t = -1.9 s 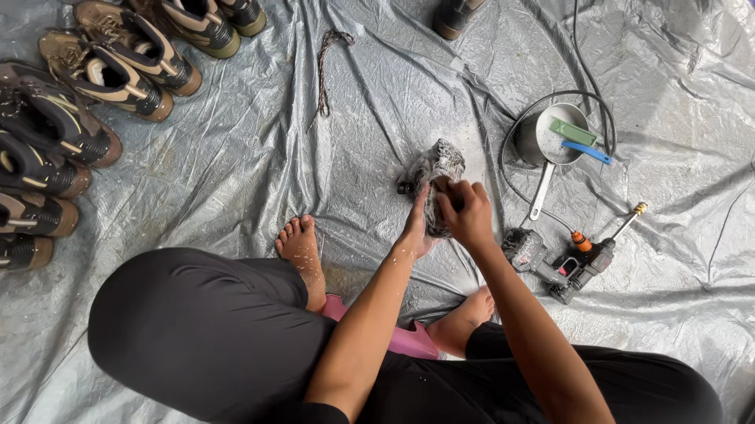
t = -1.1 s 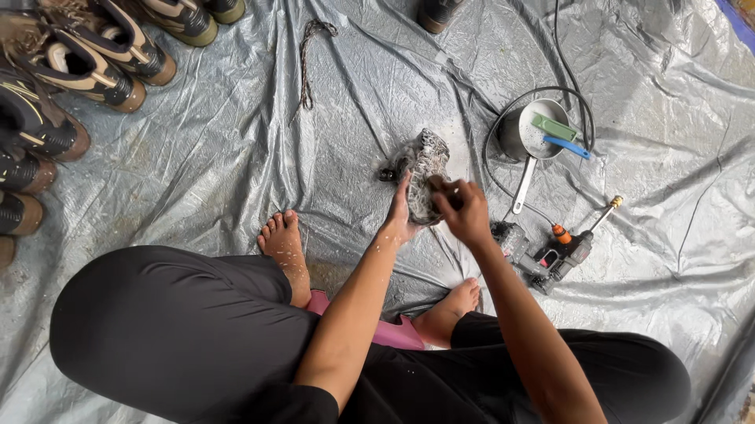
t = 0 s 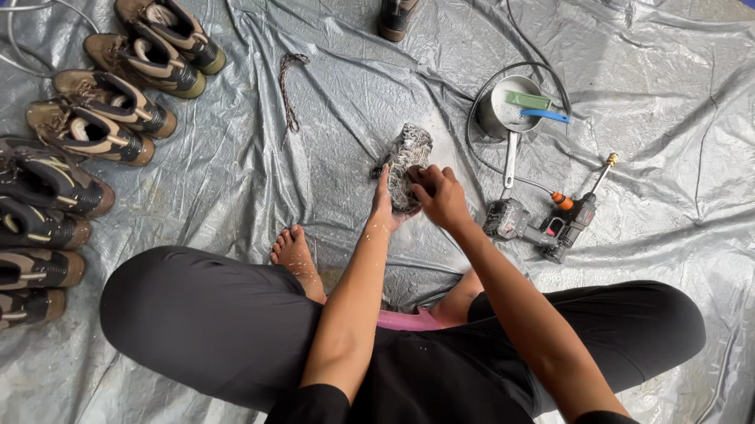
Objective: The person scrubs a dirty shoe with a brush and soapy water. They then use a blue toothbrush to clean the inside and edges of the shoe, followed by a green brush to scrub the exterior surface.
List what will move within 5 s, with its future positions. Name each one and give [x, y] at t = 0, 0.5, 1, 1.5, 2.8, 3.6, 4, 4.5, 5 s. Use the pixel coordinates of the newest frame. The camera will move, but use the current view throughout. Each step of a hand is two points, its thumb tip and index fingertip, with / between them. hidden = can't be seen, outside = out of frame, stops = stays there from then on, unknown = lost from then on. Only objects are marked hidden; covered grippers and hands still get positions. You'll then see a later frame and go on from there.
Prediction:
soapy hiking shoe: [407, 165] [406, 168] [407, 178] [410, 186] [416, 178] [417, 173] [416, 173] [417, 173] [423, 166]
brown wooden scrub brush: [420, 178] [408, 203] [426, 184] [414, 201] [412, 201] [411, 195] [416, 194] [422, 189] [426, 184]
left hand: [386, 163]/[406, 176] [377, 167]/[393, 183] [391, 169]/[398, 181] [385, 173]/[397, 191] [389, 174]/[408, 190] [386, 174]/[409, 187] [393, 173]/[410, 187] [399, 171]/[413, 186] [401, 172]/[425, 184]
right hand: [414, 189]/[423, 174] [403, 215]/[409, 199] [420, 192]/[430, 178] [408, 213]/[411, 197] [405, 210]/[413, 195] [404, 204]/[414, 192] [410, 203]/[420, 194] [418, 199]/[426, 185] [423, 191]/[425, 180]

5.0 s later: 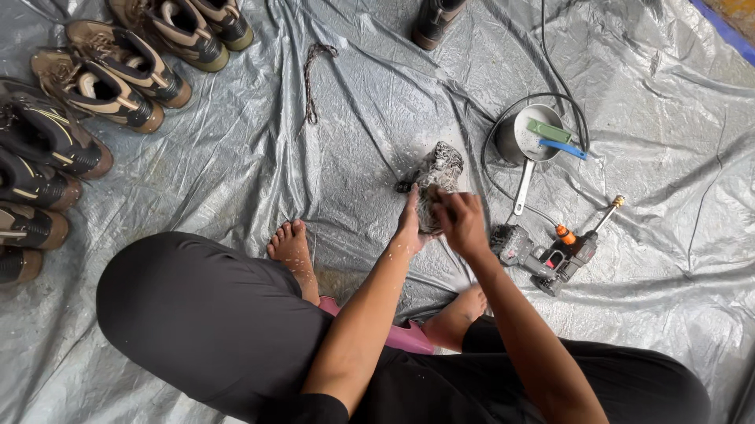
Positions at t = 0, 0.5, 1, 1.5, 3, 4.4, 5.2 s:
soapy hiking shoe: [436, 181] [434, 172] [436, 179] [442, 168] [423, 171] [424, 176] [427, 186]
brown wooden scrub brush: [440, 200] [438, 194] [468, 188] [445, 198] [455, 192] [457, 201] [461, 190]
left hand: [414, 184]/[435, 199] [415, 185]/[436, 191] [422, 182]/[433, 190] [427, 166]/[449, 190] [421, 180]/[449, 182] [422, 185]/[448, 189] [429, 190]/[450, 197]
right hand: [436, 207]/[440, 197] [444, 203]/[454, 192] [461, 196]/[475, 190] [438, 204]/[448, 196] [446, 200]/[460, 192] [451, 209]/[460, 201] [454, 196]/[463, 189]

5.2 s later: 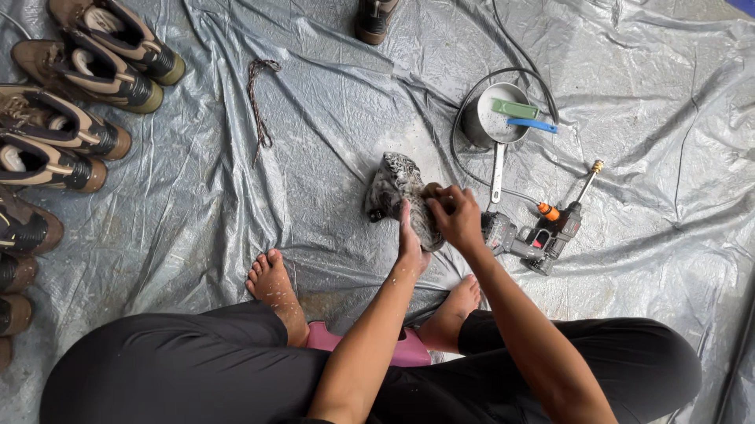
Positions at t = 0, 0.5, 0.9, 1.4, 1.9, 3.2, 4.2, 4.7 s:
soapy hiking shoe: [402, 194] [398, 194] [403, 197] [404, 196] [395, 194] [407, 185] [408, 180] [407, 176]
brown wooden scrub brush: [436, 196] [430, 197] [443, 193] [440, 200] [427, 203] [447, 183] [442, 192] [438, 203]
left hand: [404, 201]/[428, 200] [399, 202]/[420, 196] [413, 207]/[426, 202] [415, 207]/[421, 202] [412, 206]/[417, 201] [399, 191]/[415, 190] [406, 182]/[426, 183] [401, 190]/[434, 192]
right hand: [430, 203]/[439, 194] [421, 206]/[431, 197] [434, 199]/[445, 193] [430, 206]/[439, 198] [417, 209]/[426, 203] [441, 186]/[450, 182] [432, 200]/[444, 191] [430, 212]/[443, 204]

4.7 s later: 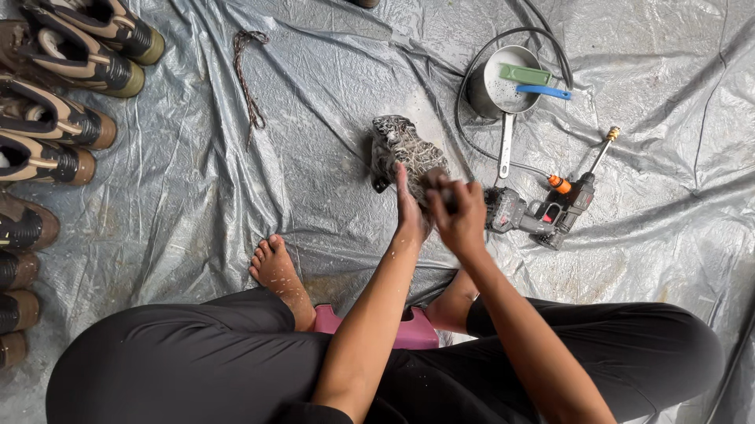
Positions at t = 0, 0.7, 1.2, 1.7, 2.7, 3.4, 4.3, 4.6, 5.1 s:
soapy hiking shoe: [406, 157] [418, 178] [420, 173] [421, 167] [415, 166] [415, 164] [415, 167] stops
brown wooden scrub brush: [439, 185] [447, 167] [414, 150] [400, 182] [426, 174] [415, 175] [418, 178] [410, 180] [416, 160]
left hand: [400, 172]/[434, 171] [398, 138]/[399, 162] [377, 162]/[383, 166] [372, 158]/[377, 166] [370, 154]/[374, 161] [372, 160]/[377, 169] [366, 150]/[387, 154] [363, 156]/[384, 158] [365, 160]/[386, 163]
right hand: [431, 195]/[444, 186] [439, 173]/[448, 166] [404, 156]/[415, 146] [391, 189]/[398, 180] [418, 182]/[428, 173] [410, 186]/[418, 174] [410, 189]/[419, 176] [402, 192]/[411, 179] [408, 171]/[417, 158]

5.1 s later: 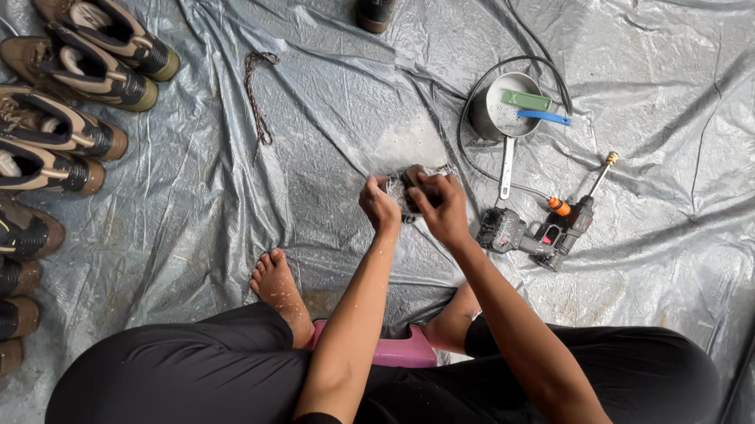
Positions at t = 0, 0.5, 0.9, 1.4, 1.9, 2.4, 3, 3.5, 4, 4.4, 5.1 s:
soapy hiking shoe: [416, 191] [418, 192] [422, 189] [420, 187] [426, 184] [435, 187] [428, 192] [440, 195] [435, 195] [425, 179] [427, 176]
brown wooden scrub brush: [420, 181] [436, 181] [419, 178] [437, 175] [411, 203] [423, 179] [470, 145] [501, 120] [438, 187] [427, 210] [447, 183]
left hand: [370, 179]/[390, 182] [375, 183]/[396, 187] [371, 184]/[389, 188] [375, 185]/[393, 189] [373, 176]/[388, 185] [402, 176]/[393, 194] [390, 192]/[390, 204] [419, 189]/[434, 213] [422, 189]/[438, 198] [408, 176]/[426, 187] [410, 170]/[431, 175]
right hand: [412, 192]/[421, 180] [429, 186]/[437, 178] [411, 188]/[420, 176] [429, 183]/[438, 172] [405, 216]/[413, 203] [417, 185]/[429, 175] [465, 150]/[476, 143] [497, 119]/[505, 115] [437, 196]/[442, 180] [426, 219]/[426, 203] [438, 197]/[444, 182]

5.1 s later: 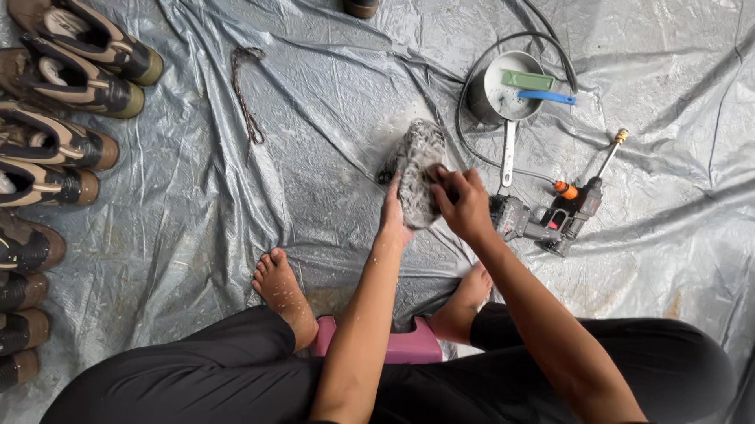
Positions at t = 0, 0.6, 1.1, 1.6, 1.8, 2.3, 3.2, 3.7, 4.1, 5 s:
soapy hiking shoe: [419, 173] [411, 170] [415, 184] [399, 187] [398, 184] [394, 181] [383, 183] [380, 195] stops
brown wooden scrub brush: [440, 179] [439, 183] [503, 140] [504, 101] [509, 106] stops
blue toothbrush: [546, 95] [546, 95] [546, 95] [546, 95] [529, 96] [524, 93] [425, 213] [423, 213] [405, 217] [422, 216]
left hand: [402, 169]/[424, 172] [398, 162]/[422, 161] [430, 204]/[412, 206] [376, 206]/[373, 174] [398, 204]/[379, 173] [426, 192]/[407, 186] [371, 180]/[379, 181] [372, 193]/[393, 206] [373, 193]/[397, 199] [371, 194]/[395, 199]
right hand: [430, 195]/[436, 179] [435, 195]/[442, 180] [499, 138]/[506, 133] [506, 98]/[515, 94] [538, 93]/[555, 77] [549, 95]/[553, 105] [452, 221]/[450, 217] [444, 206]/[442, 206] [427, 225]/[429, 229] [447, 207]/[444, 208]

